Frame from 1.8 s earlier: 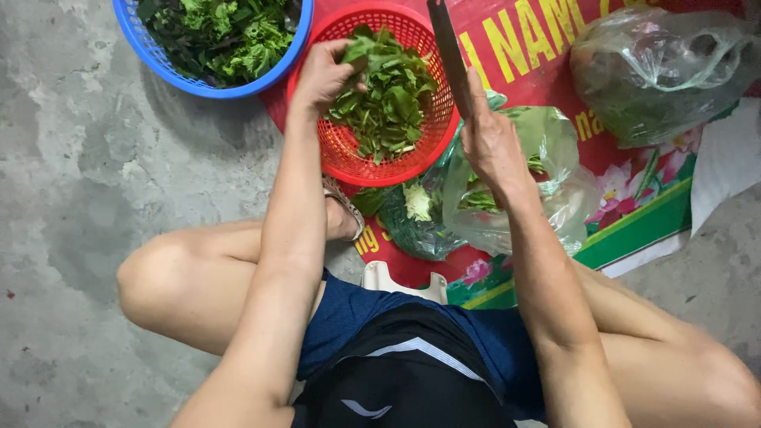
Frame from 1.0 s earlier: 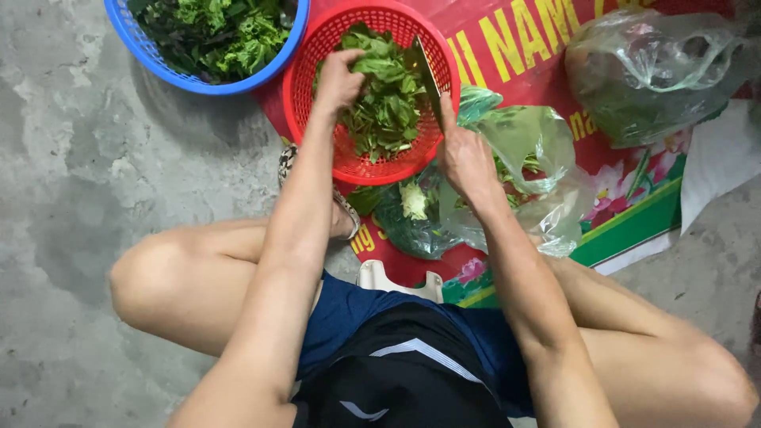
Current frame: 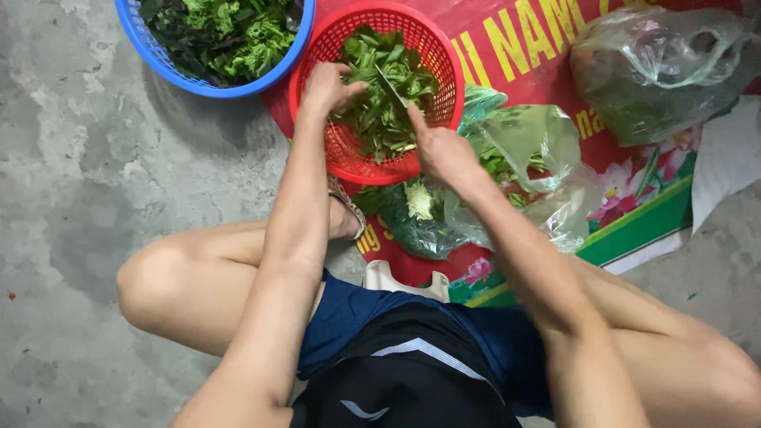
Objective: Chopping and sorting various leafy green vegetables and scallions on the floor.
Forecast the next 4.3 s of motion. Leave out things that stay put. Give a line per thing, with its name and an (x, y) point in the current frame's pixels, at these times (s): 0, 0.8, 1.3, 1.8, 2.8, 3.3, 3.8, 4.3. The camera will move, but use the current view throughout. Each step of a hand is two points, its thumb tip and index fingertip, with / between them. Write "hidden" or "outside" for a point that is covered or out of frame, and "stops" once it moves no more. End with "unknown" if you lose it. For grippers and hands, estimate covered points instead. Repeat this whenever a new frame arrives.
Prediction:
cleaver with wooden handle: (396, 93) (602, 212) (677, 162) (663, 154) (596, 120) (591, 129) (648, 132) (681, 141)
clear pale-green plastic bag: (531, 176) (513, 179) (499, 150) (483, 148) (502, 154) (493, 146) (533, 160) (551, 153)
bunch of long-stemmed leafy greens: (505, 170) (505, 170) (505, 170) (501, 151) (503, 149) (498, 138) (547, 163) (546, 168)
left hand: (363, 84)/(349, 68) (499, 190)/(504, 170) (517, 149)/(526, 124) (494, 143)/(500, 134) (491, 156)/(501, 122) (500, 143)/(496, 105) (520, 184)/(556, 125) (518, 181)/(533, 149)
right hand: (433, 146)/(418, 101) (644, 255)/(640, 241) (692, 213)/(697, 182) (679, 206)/(683, 174) (562, 164)/(585, 168) (560, 158)/(564, 161) (611, 179)/(610, 168) (658, 161)/(642, 157)

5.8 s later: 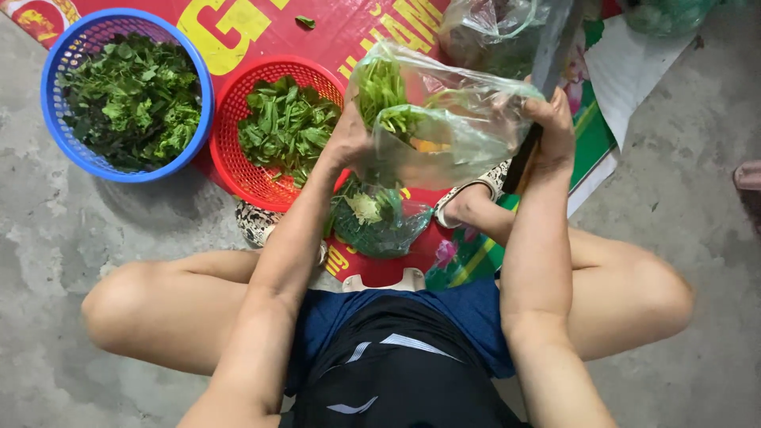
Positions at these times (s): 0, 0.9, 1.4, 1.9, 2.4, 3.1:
cleaver with wooden handle: (547, 65) (503, 55) (474, 58) (543, 56) (518, 57) (557, 58)
clear pale-green plastic bag: (442, 121) (424, 118) (412, 127) (431, 111) (427, 119) (460, 121)
bunch of long-stemmed leafy greens: (384, 101) (376, 94) (389, 105) (359, 105) (384, 111) (406, 141)
left hand: (389, 125)/(397, 97) (401, 120)/(380, 80) (410, 143)/(394, 93) (370, 133)/(360, 69) (397, 153)/(397, 94) (413, 170)/(417, 143)
right hand: (530, 102)/(521, 85) (465, 104)/(467, 96) (446, 115)/(441, 99) (506, 98)/(503, 81) (489, 101)/(478, 82) (520, 76)/(507, 73)

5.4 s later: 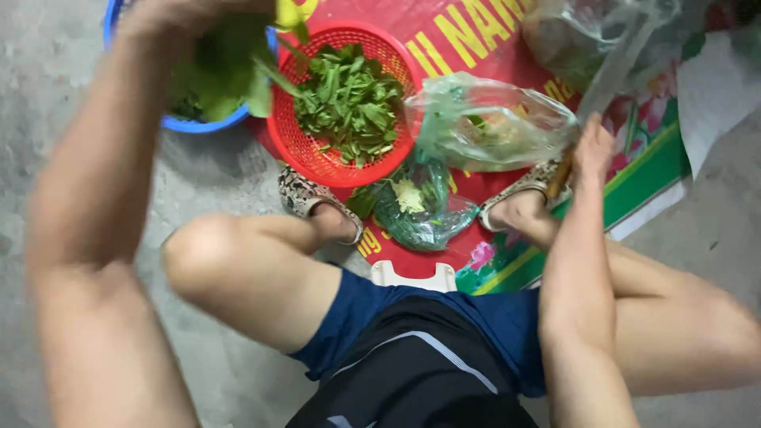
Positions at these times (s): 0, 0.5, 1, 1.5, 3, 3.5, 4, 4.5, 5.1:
cleaver with wooden handle: (606, 83) (464, 66) (358, 107) (353, 100) (336, 102) (344, 108) (349, 87) (356, 102) (337, 98)
clear pale-green plastic bag: (493, 124) (520, 132) stops
bunch of long-stemmed leafy greens: (232, 59) (337, 108) (342, 112) (340, 112) (342, 113) (348, 117) (344, 114) (348, 115) (349, 109)
left hand: (271, 25)/(268, 3) (346, 123)/(333, 98) (347, 120)/(337, 99) (347, 122)/(340, 105) (347, 130)/(330, 106) (352, 133)/(335, 114) (351, 113)/(330, 86) (360, 137)/(321, 102) (345, 128)/(332, 107)
right hand: (595, 112)/(582, 134) (473, 121)/(474, 103) (388, 152)/(368, 111) (389, 152)/(374, 110) (377, 146)/(353, 108) (377, 148)/(356, 111) (394, 144)/(374, 100) (396, 149)/(378, 107) (385, 146)/(359, 107)

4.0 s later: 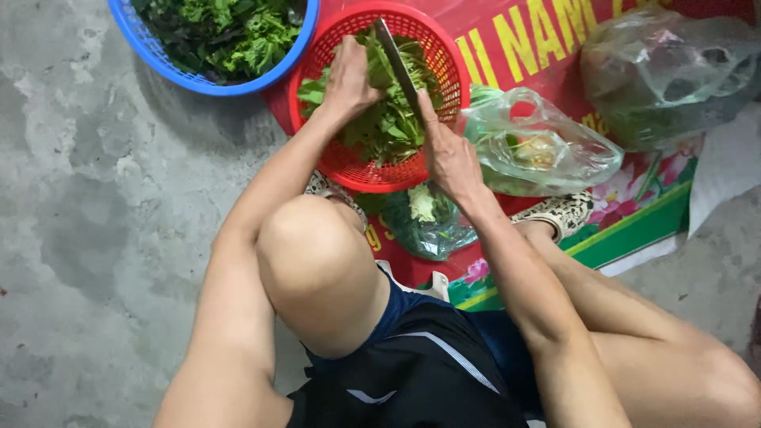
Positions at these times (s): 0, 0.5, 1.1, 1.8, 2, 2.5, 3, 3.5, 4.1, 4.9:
cleaver with wooden handle: (401, 71) (397, 87) (375, 76) (373, 95) (399, 85) (390, 78) (376, 85) (358, 94) (399, 86) (389, 80)
bunch of long-stemmed leafy greens: (371, 93) (374, 94) (369, 85) (373, 84) (370, 86) (375, 89) (376, 87) (378, 85) (379, 90) (387, 89)
left hand: (379, 93)/(363, 60) (382, 120)/(347, 74) (362, 106)/(351, 80) (363, 110)/(350, 85) (345, 78)/(335, 57) (376, 103)/(356, 59) (355, 103)/(351, 90) (350, 117)/(344, 105) (334, 107)/(331, 75) (363, 86)/(359, 76)
right hand: (432, 139)/(427, 92) (427, 143)/(421, 97) (414, 137)/(397, 91) (408, 140)/(390, 96) (434, 142)/(422, 97) (423, 141)/(415, 95) (419, 150)/(400, 107) (398, 143)/(380, 103) (432, 147)/(417, 102) (422, 147)/(412, 100)

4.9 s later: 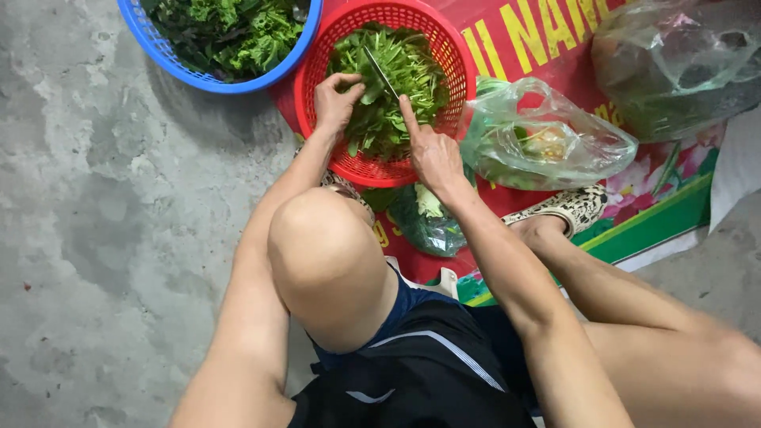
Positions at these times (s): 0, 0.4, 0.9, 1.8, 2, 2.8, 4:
cleaver with wooden handle: (384, 77) (375, 72) (396, 73) (399, 97) (441, 115) (435, 82) (517, 81)
bunch of long-stemmed leafy greens: (385, 88) (382, 84) (379, 88) (383, 82) (387, 85) (384, 85) (406, 86)
left hand: (362, 86)/(357, 76) (369, 91)/(367, 83) (372, 77)/(369, 60) (368, 123)/(352, 93) (374, 122)/(368, 96) (377, 69)/(372, 50) (382, 87)/(364, 44)
right hand: (422, 143)/(408, 96) (409, 130)/(397, 84) (431, 141)/(422, 92) (433, 153)/(421, 106) (462, 175)/(464, 128) (453, 147)/(461, 100) (504, 147)/(517, 138)

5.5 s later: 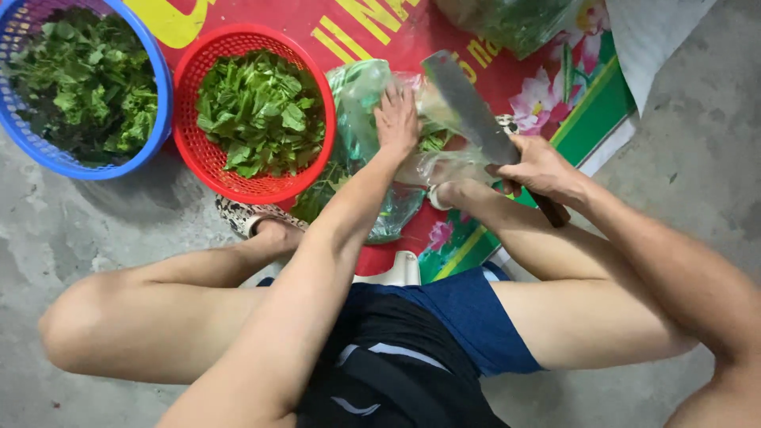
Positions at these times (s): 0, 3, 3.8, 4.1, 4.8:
cleaver with wooden handle: (476, 117) (609, 26) (423, 80) (319, 112) (261, 117)
clear pale-green plastic bag: (426, 128) (536, 87) (502, 93) stops
bunch of long-stemmed leafy greens: (259, 113) (259, 113) (265, 132) (260, 132) (266, 126)
left hand: (420, 123)/(406, 88) (299, 144)/(291, 134) (300, 128)/(249, 84) (282, 135)/(234, 122) (233, 127)/(236, 123)
right hand: (492, 169)/(497, 166) (615, 90)/(645, 69) (463, 132)/(490, 112) (372, 134)/(371, 120) (318, 147)/(285, 114)

